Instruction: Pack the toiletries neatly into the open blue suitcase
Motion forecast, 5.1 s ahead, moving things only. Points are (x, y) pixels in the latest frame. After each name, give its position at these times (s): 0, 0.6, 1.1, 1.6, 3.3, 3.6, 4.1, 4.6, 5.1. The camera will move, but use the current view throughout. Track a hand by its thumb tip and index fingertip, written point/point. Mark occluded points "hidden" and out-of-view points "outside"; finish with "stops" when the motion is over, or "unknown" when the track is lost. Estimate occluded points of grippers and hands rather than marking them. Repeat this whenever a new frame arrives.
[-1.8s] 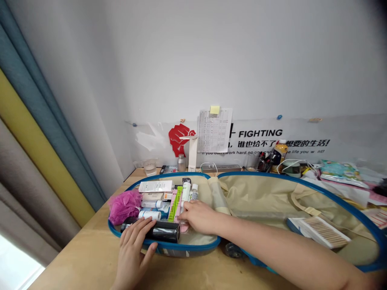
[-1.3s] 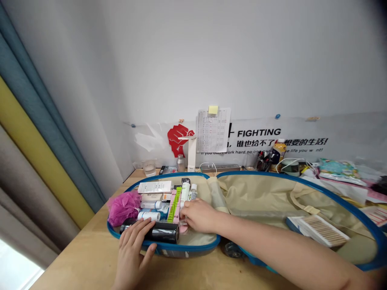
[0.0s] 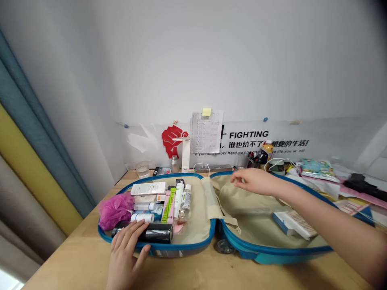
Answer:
box of cotton swabs: (301, 225) (296, 223) (232, 182) (164, 208) (164, 215) (164, 215) (164, 215) hidden hidden
white and blue square box: (282, 222) (282, 222) (282, 222) (282, 222) hidden (253, 189) (160, 204) (155, 210) (158, 215)
right hand: (236, 183)/(232, 185) (314, 234)/(280, 215) (232, 192)/(231, 176) (165, 223)/(167, 195) unknown

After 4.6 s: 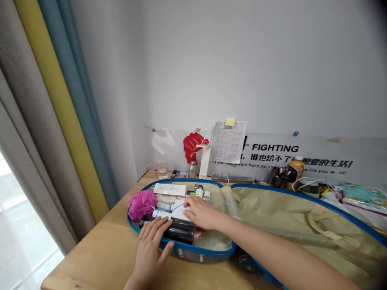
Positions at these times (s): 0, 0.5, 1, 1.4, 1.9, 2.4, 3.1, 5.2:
blue suitcase: (243, 226) (243, 226) (243, 226) (247, 229) (247, 229) (241, 229) (249, 234) (270, 237)
left hand: (170, 238)/(172, 221) (169, 238)/(171, 218) (199, 238)/(201, 213) (215, 264)/(211, 237) (209, 249)/(211, 232) (208, 255)/(211, 247) (203, 264)/(204, 250) unknown
right hand: (185, 212)/(184, 208) (191, 203)/(186, 201) (288, 245)/(281, 233) outside/(312, 281) (303, 285)/outside (286, 287)/(291, 287) (304, 274)/(293, 254) (352, 268)/(334, 246)

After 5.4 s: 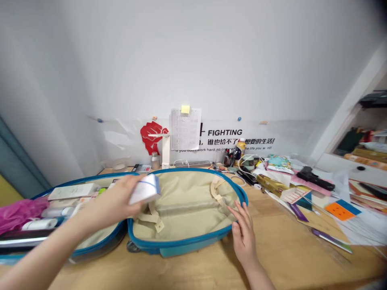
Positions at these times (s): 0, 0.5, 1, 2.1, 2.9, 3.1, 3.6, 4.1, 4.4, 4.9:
white and blue square box: (145, 190) (217, 211) (221, 210) (214, 212) stops
long white carton: (73, 192) (73, 192) (73, 192) (73, 192) (84, 185) (90, 169) (188, 189) (186, 209) (187, 212) (185, 213)
left hand: (139, 200)/(142, 178) (216, 224)/(211, 205) (222, 221)/(216, 205) (167, 185)/(174, 180) (90, 188)/(88, 181) (96, 174)/(99, 163) (193, 201)/(198, 172) (193, 222)/(197, 196) (194, 224)/(196, 203) (186, 226)/(189, 203)

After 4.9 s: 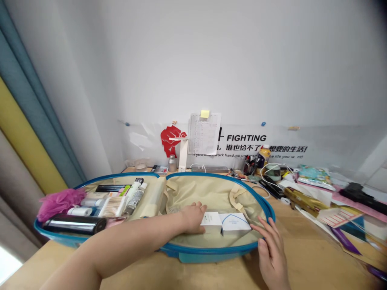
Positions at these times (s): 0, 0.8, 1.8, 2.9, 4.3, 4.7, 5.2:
long white carton: (204, 220) (200, 224) (186, 227) stops
clear plastic tube container: (76, 226) (76, 226) (90, 220) (156, 205) (161, 227) (166, 215) (169, 216)
black cylindrical case: (77, 226) (77, 226) (91, 220) (79, 225) (79, 225) (88, 221) (91, 221)
left hand: (204, 234)/(207, 210) (202, 222)/(204, 199) (80, 228)/(99, 210) (155, 210)/(162, 191) (155, 222)/(157, 196) (68, 221)/(74, 207) (71, 230)/(78, 220)
right hand: (259, 239)/(251, 227) (259, 240)/(251, 227) (259, 239)/(251, 227) (259, 239)/(251, 228) (180, 226)/(178, 207) (188, 221)/(187, 204) (189, 222)/(187, 205)

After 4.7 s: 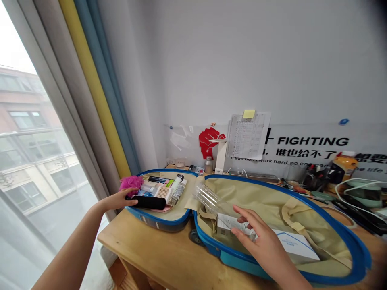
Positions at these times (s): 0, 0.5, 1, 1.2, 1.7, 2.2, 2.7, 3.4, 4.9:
clear plastic tube container: (221, 209) (222, 211) (222, 214) (222, 215) (220, 221) (236, 177) (236, 172) (268, 215) (243, 227)
black cylindrical case: (148, 202) (150, 203) (150, 198) (152, 192) (168, 195) (187, 197) (215, 214) (189, 196) (247, 228)
left hand: (137, 199)/(138, 190) (138, 205)/(140, 200) (138, 198)/(141, 195) (138, 193)/(142, 191) (152, 192)/(157, 186) (169, 199)/(175, 193) (193, 208)/(196, 196) (174, 196)/(174, 188) (137, 197)/(140, 190)
right hand: (234, 224)/(231, 207) (235, 225)/(230, 208) (234, 228)/(230, 210) (234, 229)/(229, 210) (232, 236)/(226, 215) (244, 198)/(245, 183) (242, 192)/(247, 178) (290, 233)/(280, 210) (258, 240)/(249, 220)

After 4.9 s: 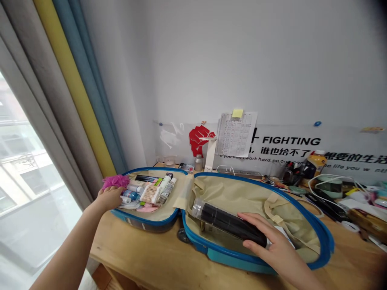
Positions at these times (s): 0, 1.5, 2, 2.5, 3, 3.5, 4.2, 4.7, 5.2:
clear plastic tube container: (230, 225) (232, 233) (234, 231) (233, 231) (233, 230) (234, 232) stops
black cylindrical case: (233, 226) (234, 234) (236, 232) (236, 232) (235, 231) (237, 233) stops
left hand: (122, 198)/(126, 191) (193, 228)/(198, 196) (199, 216)/(199, 202) (199, 207)/(198, 202) (198, 207)/(198, 201) (199, 218)/(202, 201) (196, 213)/(199, 198) (199, 222)/(200, 199) (198, 222)/(201, 204)
right hand: (243, 236)/(235, 216) (245, 247)/(236, 223) (246, 244)/(237, 221) (246, 242)/(237, 221) (246, 243)/(237, 222) (247, 245)/(238, 223) (246, 245)/(237, 223) stops

